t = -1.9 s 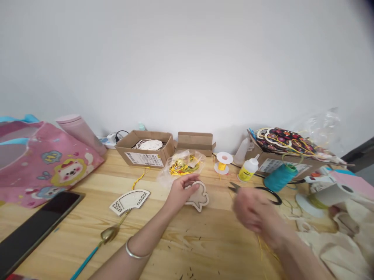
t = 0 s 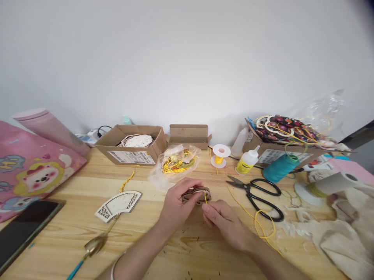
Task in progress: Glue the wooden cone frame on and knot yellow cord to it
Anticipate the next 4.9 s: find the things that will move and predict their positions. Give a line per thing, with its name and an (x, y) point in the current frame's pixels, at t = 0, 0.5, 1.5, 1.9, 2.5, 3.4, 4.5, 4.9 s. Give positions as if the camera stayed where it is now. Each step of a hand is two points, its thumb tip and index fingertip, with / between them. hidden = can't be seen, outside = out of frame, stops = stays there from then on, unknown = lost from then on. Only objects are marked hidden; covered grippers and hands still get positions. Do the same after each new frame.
length of yellow cord: (257, 218) (257, 217) (263, 232) (271, 236) (253, 224) (250, 223) stops
right hand: (205, 205)/(214, 226) (205, 201)/(214, 223) (261, 167)/(250, 159) (216, 185)/(210, 185) (208, 196)/(208, 201) (205, 197)/(204, 202) (207, 193)/(207, 199) (204, 196)/(204, 200)

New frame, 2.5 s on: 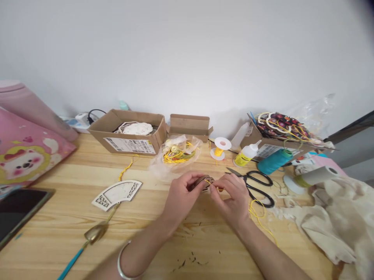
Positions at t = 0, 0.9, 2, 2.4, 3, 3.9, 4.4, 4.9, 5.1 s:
wooden ice-cream-cone frame: (201, 184) (199, 183) (199, 183) (198, 183) (202, 182) (206, 191) (201, 186) (188, 163) (190, 154)
length of yellow cord: (255, 208) (252, 208) (253, 208) (253, 207) (254, 208) (263, 241) (263, 240) (206, 224) (197, 201)
left hand: (206, 182)/(206, 176) (204, 183)/(205, 173) (204, 184)/(205, 173) (203, 183)/(206, 173) (203, 182)/(208, 176) (238, 146)/(242, 150) (193, 174)/(219, 189) (191, 169)/(198, 172) (196, 164)/(201, 170)
right hand: (213, 185)/(212, 189) (210, 185)/(208, 190) (211, 182)/(211, 187) (208, 185)/(208, 188) (210, 184)/(208, 186) (206, 173)/(201, 178) (204, 175)/(196, 184) (215, 251)/(200, 239) (241, 230)/(228, 215)

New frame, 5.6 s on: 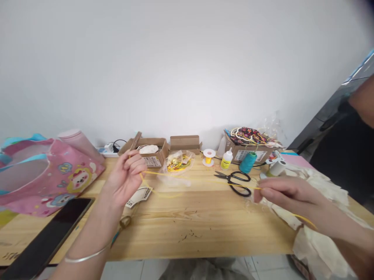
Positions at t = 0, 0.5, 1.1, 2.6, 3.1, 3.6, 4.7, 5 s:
wooden ice-cream-cone frame: (135, 143) (164, 156) (190, 167) (189, 168) (189, 169) (189, 170) (187, 165) (185, 164)
length of yellow cord: (187, 187) (199, 220) (202, 186) (222, 193) (201, 205) (206, 200) (205, 205) (209, 206)
left hand: (133, 152)/(128, 158) (160, 167)/(157, 170) (191, 167)/(194, 169) (190, 176)/(191, 175) (191, 176)/(193, 175) (191, 177)/(192, 180) (189, 165)/(192, 164) (187, 164)/(190, 163)
right hand: (259, 194)/(256, 206) (245, 231)/(234, 221) (205, 191)/(200, 196) (272, 218)/(268, 227) (224, 209)/(226, 220) (236, 185)/(248, 201) (201, 197)/(198, 204) (207, 205)/(205, 211)

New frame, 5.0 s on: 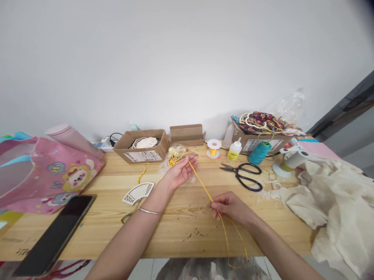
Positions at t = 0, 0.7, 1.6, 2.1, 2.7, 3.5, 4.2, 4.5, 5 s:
wooden ice-cream-cone frame: (186, 158) (188, 163) (189, 165) (192, 167) stops
length of yellow cord: (214, 205) (207, 170) (199, 186) (202, 187) (205, 185) (195, 183) stops
left hand: (188, 158)/(192, 156) (189, 168)/(194, 168) (196, 171)/(200, 174) (202, 176)/(206, 179) (195, 171)/(197, 171) (197, 172)/(201, 174) (200, 173)/(202, 180) (198, 171)/(199, 180) (197, 172)/(198, 179)
right hand: (212, 205)/(209, 209) (233, 175)/(228, 178) (198, 171)/(199, 172) (199, 172)/(200, 175) (212, 169)/(212, 168) (198, 173)/(195, 173) (202, 173)/(201, 174) (201, 173)/(199, 176) (199, 172)/(197, 173)

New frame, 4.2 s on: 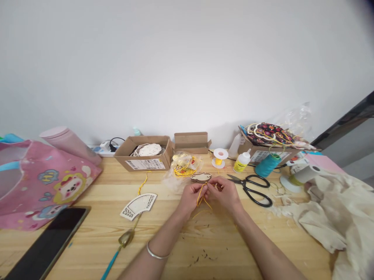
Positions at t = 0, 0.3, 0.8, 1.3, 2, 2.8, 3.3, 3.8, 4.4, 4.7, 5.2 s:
length of yellow cord: (203, 195) (201, 195) (202, 194) (201, 194) (200, 194) (199, 190) (219, 211) (219, 202) (209, 182) stops
left hand: (209, 186)/(211, 193) (207, 184)/(208, 194) (206, 184)/(206, 192) (206, 184)/(205, 193) (205, 186)/(205, 190) (203, 185)/(205, 179) (203, 185)/(206, 183) (202, 184)/(206, 183) (202, 182)/(204, 183) (200, 182)/(201, 183) (199, 181)/(203, 185)
right hand: (210, 185)/(208, 186) (209, 185)/(207, 188) (208, 184)/(205, 185) (209, 186)/(203, 186) (208, 186)/(203, 185) (214, 186)/(212, 188) (264, 200)/(265, 198) (251, 241)/(239, 220) (213, 182)/(209, 182) (214, 178)/(212, 178) (214, 174)/(213, 175)

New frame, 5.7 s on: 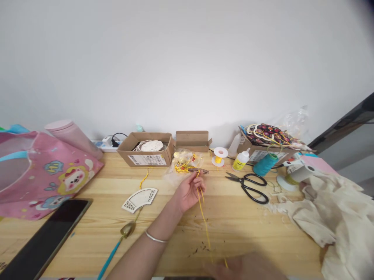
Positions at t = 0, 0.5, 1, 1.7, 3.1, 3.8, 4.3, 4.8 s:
wooden ice-cream-cone frame: (198, 171) (202, 175) (213, 168) (209, 171) (196, 173) (199, 176) (192, 168) (189, 168)
length of yellow cord: (205, 219) (221, 202) (227, 202) (223, 207) (217, 207) (220, 202) (236, 186) (237, 184)
left hand: (197, 172)/(201, 171) (204, 176)/(207, 180) (216, 191)/(224, 183) (212, 176)/(217, 180) (200, 175)/(205, 172) (203, 176)/(210, 178) (196, 173)/(200, 170) (195, 173)/(199, 173)
right hand: outside/(211, 270) (212, 177)/(208, 195) (224, 166)/(217, 173) (218, 165)/(208, 174) (215, 192)/(206, 199) (214, 187)/(212, 196) (248, 191)/(245, 200) (270, 162)/(248, 168)

